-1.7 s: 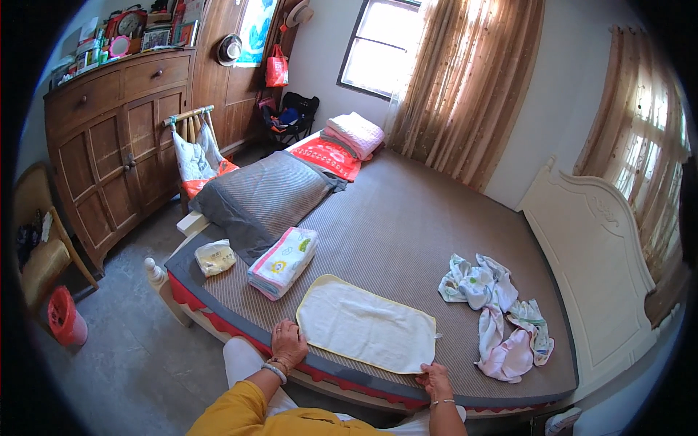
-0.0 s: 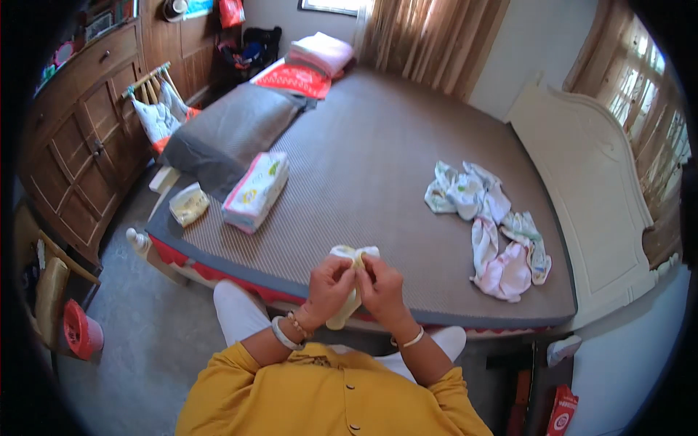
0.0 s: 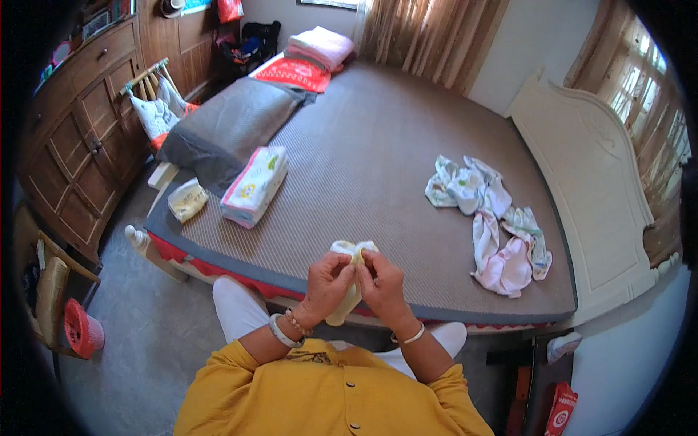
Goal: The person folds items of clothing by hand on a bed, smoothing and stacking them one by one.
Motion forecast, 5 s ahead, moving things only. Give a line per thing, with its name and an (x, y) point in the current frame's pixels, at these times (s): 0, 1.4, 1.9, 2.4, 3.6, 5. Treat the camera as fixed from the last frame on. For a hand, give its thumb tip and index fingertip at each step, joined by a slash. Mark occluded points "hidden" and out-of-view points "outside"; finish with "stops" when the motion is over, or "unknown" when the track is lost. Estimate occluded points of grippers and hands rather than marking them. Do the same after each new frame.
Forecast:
yellow-trimmed patterned towel: (350, 275) (368, 284) (365, 297) (375, 312) (401, 287) (367, 255)
left hand: (354, 268)/(354, 263) (344, 290)/(347, 281) (318, 280)/(325, 278) (375, 286)/(377, 288) (352, 258)/(365, 246) (312, 213)/(312, 210)
right hand: (359, 268)/(362, 254) (396, 295)/(394, 285) (401, 337)/(397, 332) (379, 349)/(377, 341) (455, 296)/(453, 291) (435, 236)/(432, 235)

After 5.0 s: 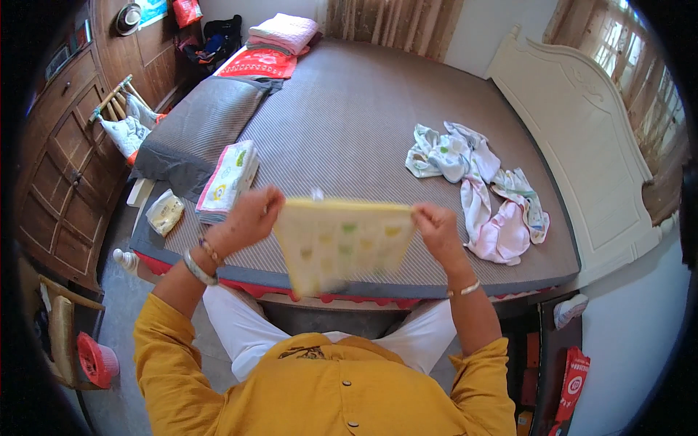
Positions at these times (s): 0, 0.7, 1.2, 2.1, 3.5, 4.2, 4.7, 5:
yellow-trimmed patterned towel: (342, 242) (339, 232) (340, 244) (340, 244) (340, 244) (339, 241) (340, 240) (337, 259)
left hand: (279, 206)/(278, 203) (291, 263)/(291, 261) (306, 258)/(305, 242) (311, 261)/(303, 240) (276, 227)/(267, 213) (298, 267)/(301, 261) (294, 262)/(295, 258) (289, 269)/(291, 269)
right hand: (415, 213)/(412, 211) (385, 270)/(383, 267) (400, 245)/(400, 238) (393, 213)/(396, 208) (393, 278)/(400, 262) (380, 282)/(379, 274) (384, 277)/(381, 272) (392, 284)/(390, 281)

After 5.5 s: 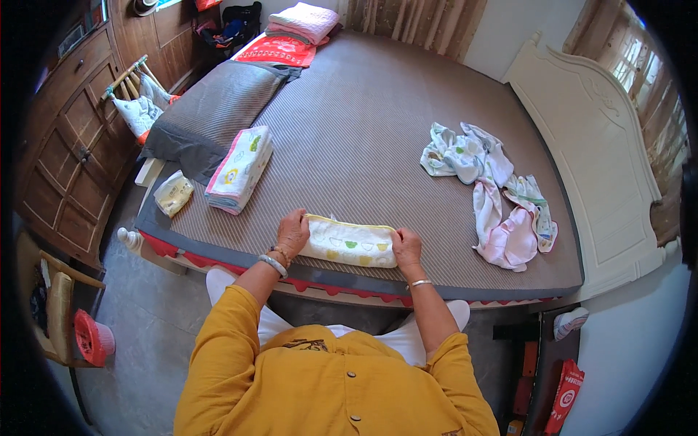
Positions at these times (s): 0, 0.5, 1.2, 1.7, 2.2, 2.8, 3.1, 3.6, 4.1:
yellow-trimmed patterned towel: (348, 242) (350, 241) (350, 241) (351, 242) (323, 196) (244, 150) (237, 140) (237, 156) (236, 164)
left hand: (306, 217)/(305, 212) (320, 233)/(314, 214) (314, 235)/(306, 232) (319, 240)/(321, 236) (307, 183)/(318, 179) (221, 157)/(226, 150) (214, 143)/(219, 137) (217, 168)/(221, 163) (206, 189)/(207, 187)
right hand: (392, 232)/(394, 235) (381, 239)/(393, 221) (406, 252)/(416, 241) (406, 252)/(416, 242) (406, 254)/(416, 243) (405, 257)/(417, 243) (405, 256)/(417, 242) (405, 255)/(417, 242) (397, 253)/(411, 240)

